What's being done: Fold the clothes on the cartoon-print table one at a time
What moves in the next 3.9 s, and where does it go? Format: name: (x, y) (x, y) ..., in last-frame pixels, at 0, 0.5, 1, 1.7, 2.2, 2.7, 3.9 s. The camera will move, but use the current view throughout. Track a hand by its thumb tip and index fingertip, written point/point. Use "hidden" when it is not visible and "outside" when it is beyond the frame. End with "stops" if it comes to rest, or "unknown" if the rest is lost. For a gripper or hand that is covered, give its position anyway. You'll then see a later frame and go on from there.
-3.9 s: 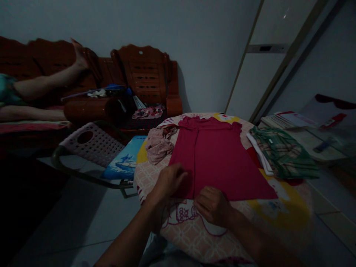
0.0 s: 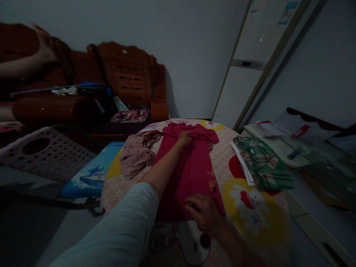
left hand: (191, 138)/(193, 133) (173, 131)/(174, 127) (179, 159)/(183, 155) (181, 159)/(177, 156) (179, 154)/(178, 154) (180, 164)/(183, 158) (194, 211)/(199, 212)
right hand: (189, 206)/(185, 205) (203, 194)/(201, 198) (189, 211)/(191, 214) (182, 217)/(176, 215) (182, 217)/(181, 218) (195, 203)/(193, 198) (206, 218)/(204, 205)

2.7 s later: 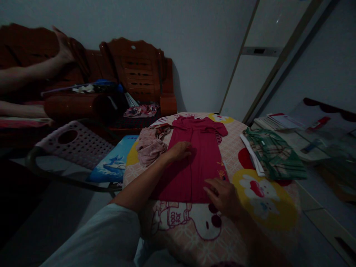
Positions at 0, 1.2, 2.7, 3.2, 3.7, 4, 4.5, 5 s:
magenta T-shirt: (195, 159) (194, 158) (195, 140) (197, 138) (206, 155) (206, 168) (207, 172) (205, 173)
left hand: (190, 154)/(192, 149) (205, 196)/(209, 197) (181, 134)/(187, 135) (183, 155)/(191, 151) unknown
right hand: (206, 189)/(203, 184) (216, 202)/(214, 191) (217, 140)/(210, 135) (217, 159)/(211, 156) (239, 185)/(235, 188) (235, 196)/(241, 201) (225, 148)/(221, 149) (228, 136)/(228, 137)

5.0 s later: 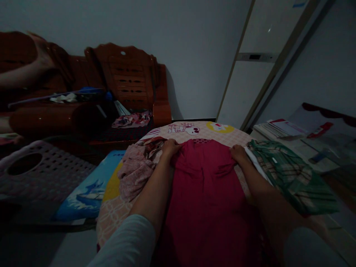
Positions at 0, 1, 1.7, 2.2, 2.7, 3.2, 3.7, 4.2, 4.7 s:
left hand: (181, 146)/(178, 146) (184, 142)/(185, 138) (184, 138)/(186, 136) (184, 142)/(186, 135) (170, 147)/(168, 150) (170, 154)/(170, 154) (193, 147)/(196, 146) (193, 147)/(199, 146) (176, 145)/(177, 141)
right hand: (231, 149)/(231, 149) (225, 141)/(224, 143) (222, 143)/(220, 141) (217, 146)/(214, 141) (197, 165)/(194, 165) (196, 168)/(197, 170) (204, 168)/(201, 169) (203, 170)/(201, 171) (214, 155)/(210, 153)

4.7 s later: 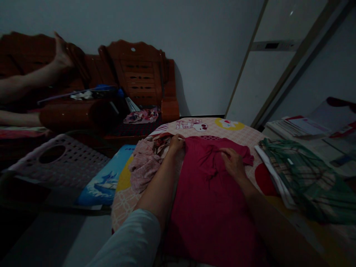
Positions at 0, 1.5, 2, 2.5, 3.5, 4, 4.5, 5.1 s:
left hand: (184, 142)/(185, 138) (184, 140)/(188, 139) (184, 138)/(188, 137) (203, 152)/(206, 146) (205, 152)/(204, 143) (212, 152)/(216, 151) (209, 153)/(216, 146) (212, 153)/(218, 153)
right hand: (222, 153)/(218, 150) (222, 152)/(216, 146) (218, 151)/(215, 144) (219, 152)/(217, 146) (218, 179)/(217, 183) (216, 180)/(216, 183) (216, 177)/(212, 178) (216, 177)/(213, 179)

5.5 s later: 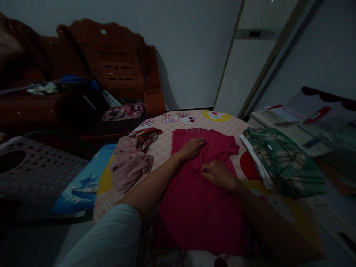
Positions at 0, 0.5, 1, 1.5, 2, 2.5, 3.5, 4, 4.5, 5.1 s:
left hand: (201, 147)/(207, 143) (203, 150)/(207, 145) (214, 160)/(221, 162) (213, 157)/(216, 159) (207, 153)/(204, 157) (207, 138)/(207, 135) (197, 138)/(200, 136) (198, 138)/(199, 136) (197, 138)/(198, 136) (201, 150)/(202, 152)
right hand: (203, 173)/(203, 176) (232, 150)/(231, 150) (236, 151)/(237, 152) (234, 133)/(235, 132) (230, 129)/(227, 126) (232, 140)/(228, 136) (226, 135)/(223, 135) (225, 134)/(224, 132) (215, 147)/(212, 141) (213, 149)/(211, 142)

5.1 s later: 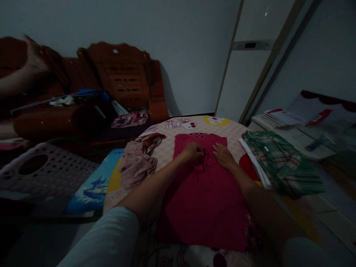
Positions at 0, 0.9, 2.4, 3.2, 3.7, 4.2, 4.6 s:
magenta T-shirt: (204, 185) (202, 184) (202, 184) (204, 183) (205, 183) (203, 181) (203, 163)
left hand: (202, 153)/(202, 155) (205, 162)/(205, 157) (203, 161)/(204, 147) (187, 188)/(189, 181) (187, 189)/(188, 182) (189, 174)/(188, 173) (187, 138)/(188, 137)
right hand: (213, 152)/(212, 146) (213, 152)/(212, 146) (206, 160)/(209, 146) (232, 195)/(231, 189) (232, 196)/(234, 193) (231, 179)/(233, 183) (221, 140)/(220, 140)

